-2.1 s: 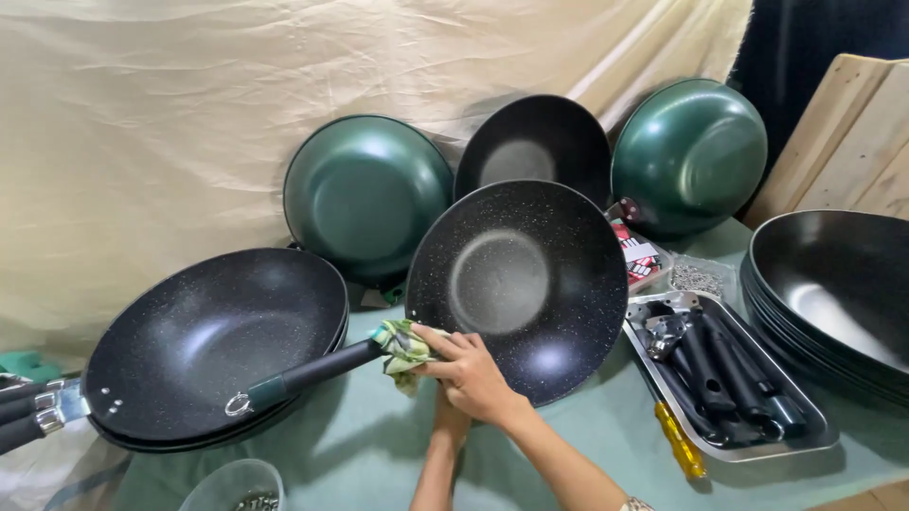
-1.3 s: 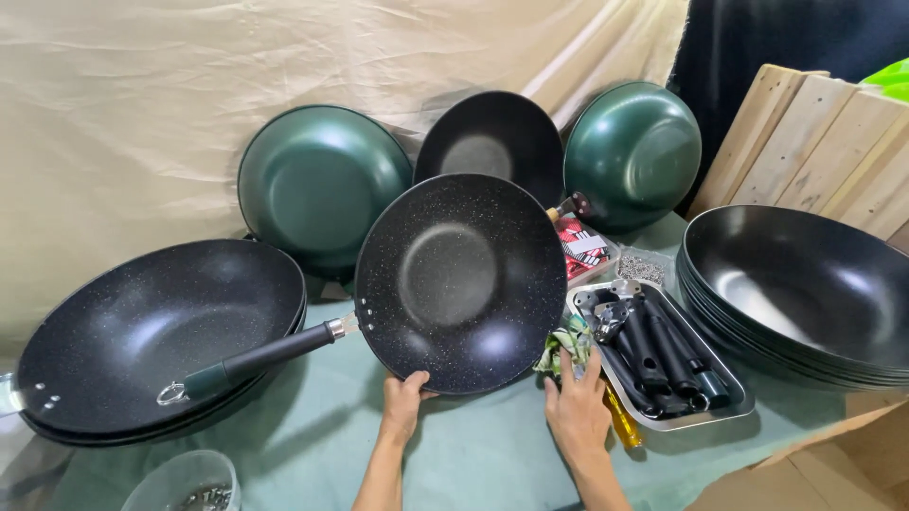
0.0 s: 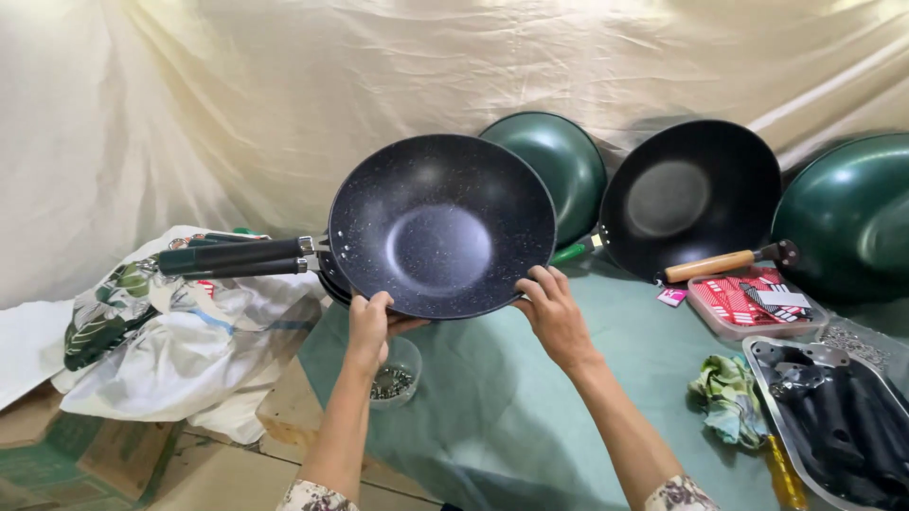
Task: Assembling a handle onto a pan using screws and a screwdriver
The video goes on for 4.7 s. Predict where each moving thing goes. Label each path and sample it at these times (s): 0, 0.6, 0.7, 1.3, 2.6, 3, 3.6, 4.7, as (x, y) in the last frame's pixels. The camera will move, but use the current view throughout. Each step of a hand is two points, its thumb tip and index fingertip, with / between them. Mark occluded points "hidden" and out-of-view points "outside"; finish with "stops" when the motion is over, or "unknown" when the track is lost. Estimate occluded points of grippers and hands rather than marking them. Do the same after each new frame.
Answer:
black speckled wok with handle: (442, 227) (406, 242) (405, 245) (406, 247) (397, 254) stops
green wok with black inside, no handle: outside outside outside outside outside outside outside (891, 300)
left hand: (394, 291)/(384, 292) (351, 276)/(333, 272) (351, 276)/(324, 271) (352, 283)/(327, 276) (854, 391)/(868, 392) outside outside (751, 397)/(749, 355)
right hand: (511, 298)/(516, 284) (464, 288)/(470, 277) (463, 288)/(468, 275) (468, 287)/(469, 280) outside outside outside outside

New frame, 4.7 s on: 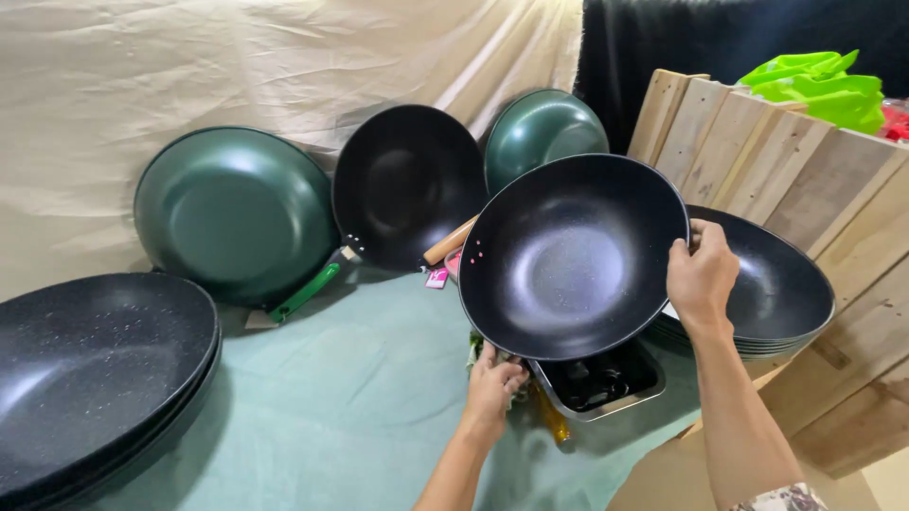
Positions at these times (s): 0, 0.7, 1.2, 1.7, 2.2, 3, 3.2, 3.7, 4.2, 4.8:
green patterned cloth: (477, 355) (477, 355) (477, 355) (477, 355) (477, 355) (477, 355) (477, 355) (477, 355) (494, 361) (406, 467)
green wok with black inside, no handle: (574, 258) (458, 288) (353, 336) (334, 373) (372, 373) (371, 369) (380, 358) (369, 351) stops
left hand: (519, 371)/(507, 328) (476, 418)/(474, 422) (412, 424)/(407, 440) (331, 449)/(336, 453) (277, 433)/(279, 426) (353, 453)/(359, 449) (334, 434)/(344, 438) (361, 429)/(376, 439) (361, 416)/(374, 427) (361, 416)/(372, 425)
right hand: (684, 241)/(688, 227) (459, 221)/(462, 190) (250, 324)/(241, 304) (373, 306)/(371, 299) (485, 353)/(489, 375) (452, 408)/(445, 422) (436, 414)/(428, 423) (408, 418)/(407, 426) (489, 399)/(491, 368) (438, 452)/(442, 464)

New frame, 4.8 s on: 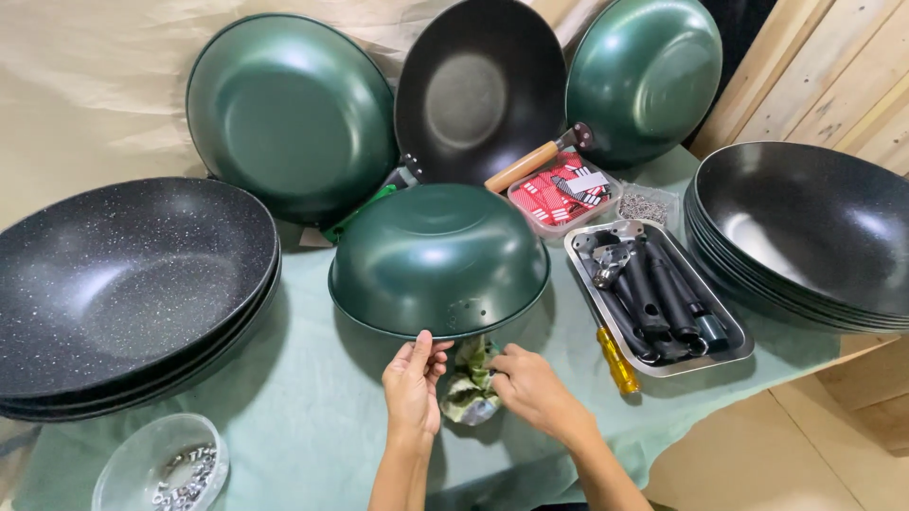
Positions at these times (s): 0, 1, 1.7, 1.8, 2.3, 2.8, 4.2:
green wok with black inside, no handle: (439, 263) (440, 280) stops
round clear plastic tub of screws: (161, 467) (161, 467) (161, 467) (161, 467) (161, 467) (213, 457) (304, 427)
left hand: (426, 333)/(436, 343) (429, 363)/(436, 371) (439, 378)/(446, 371) (441, 381)/(447, 372) (197, 477)/(203, 454) (218, 502)/(163, 488) (281, 473)/(259, 452)
right hand: (501, 376)/(504, 387) (503, 359)/(497, 364) (491, 370)/(494, 373) (499, 369)/(499, 370) (318, 421)/(309, 418) (239, 466)/(221, 461) (310, 452)/(307, 455)

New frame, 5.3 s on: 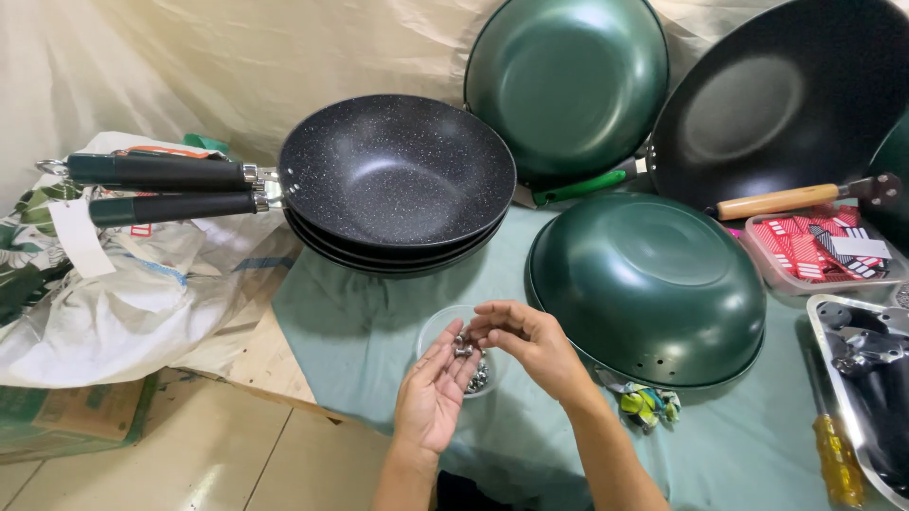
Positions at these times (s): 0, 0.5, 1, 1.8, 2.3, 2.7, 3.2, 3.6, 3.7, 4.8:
handful of small screws: (463, 345) (463, 348) (458, 341) (462, 343) (464, 339) (470, 337) (472, 341) (442, 336) (438, 335) (407, 355)
left hand: (446, 347)/(459, 323) (443, 348)/(454, 322) (459, 351)/(455, 321) (455, 347)/(456, 320) (461, 341)/(461, 319) (469, 344)/(473, 321) (466, 346)/(473, 318) (437, 335)/(446, 315) (431, 334)/(439, 313) (395, 340)/(413, 324)
right hand: (488, 336)/(473, 313) (493, 338)/(488, 315) (506, 334)/(494, 320) (503, 348)/(496, 325) (503, 348)/(499, 327) (501, 345)/(497, 328) (500, 340)/(495, 325) (493, 337)/(480, 321) (489, 340)/(472, 326) (469, 354)/(465, 358)

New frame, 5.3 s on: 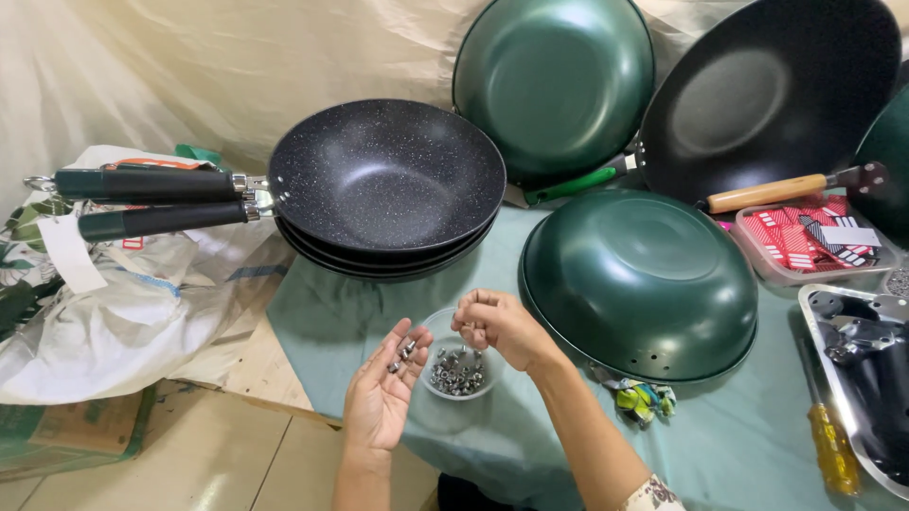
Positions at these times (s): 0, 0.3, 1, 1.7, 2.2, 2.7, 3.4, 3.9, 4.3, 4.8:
handful of small screws: (402, 356) (399, 364) (403, 370) (407, 376) (407, 376) (378, 375) (568, 395) (695, 408) (748, 414) (760, 423)
left hand: (391, 344)/(407, 324) (397, 346)/(407, 327) (418, 348)/(414, 335) (424, 356)/(420, 332) (423, 356)/(417, 333) (392, 355)/(387, 333) (453, 356)/(460, 345) (690, 374)/(712, 389) (745, 393)/(751, 382) (752, 402)/(759, 390)
right hand: (457, 313)/(463, 317) (450, 355)/(446, 355) (463, 366)/(462, 372) (482, 332)/(475, 326) (474, 364)/(475, 369) (441, 363)/(444, 361) (694, 383)/(700, 394) (731, 417)/(741, 417) (739, 417)/(738, 407) (781, 430)/(766, 399)

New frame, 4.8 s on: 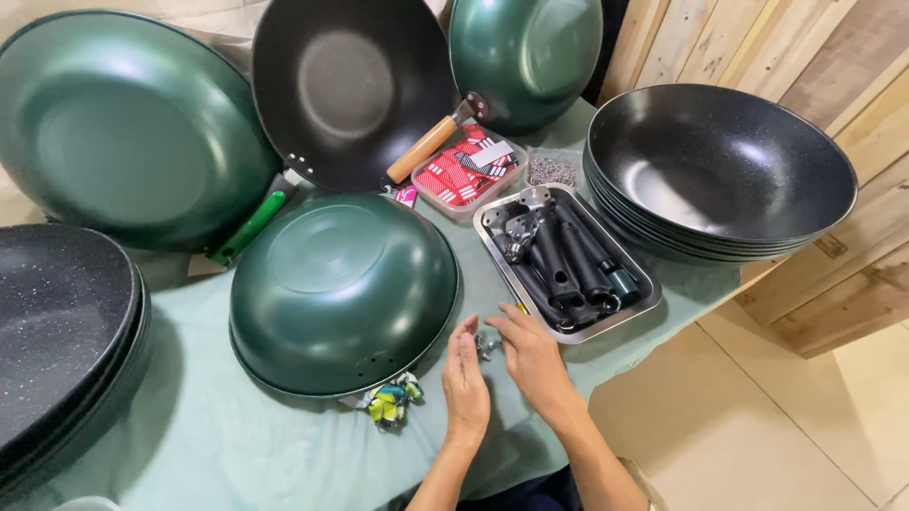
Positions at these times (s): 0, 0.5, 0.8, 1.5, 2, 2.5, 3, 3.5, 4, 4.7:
green wok with black inside, no handle: (345, 294) (345, 294) (345, 294) (336, 276) (341, 279) (334, 281) (334, 281) (336, 279) (334, 280) (327, 274)
shiny metal handle bracket: (521, 236) (521, 236) (517, 232) (417, 291) (362, 344) (357, 353) (361, 355) (361, 356) (370, 365) (363, 353)
left hand: (464, 338)/(474, 319) (325, 400)/(332, 382) (314, 421)/(310, 413) (344, 347)/(343, 358) (357, 347)/(370, 341) (361, 350)/(368, 336) (367, 351)/(374, 341) (368, 349)/(374, 340) (366, 349)/(364, 341) (359, 338)/(336, 381)
right hand: (507, 337)/(487, 320) (518, 262)/(506, 235) (519, 261)/(503, 259) (427, 338)/(414, 322) (382, 397)/(369, 385) (367, 410)/(355, 398) (373, 409)/(361, 399) (373, 409)/(360, 396) (488, 345)/(473, 331) (459, 333)/(456, 328)

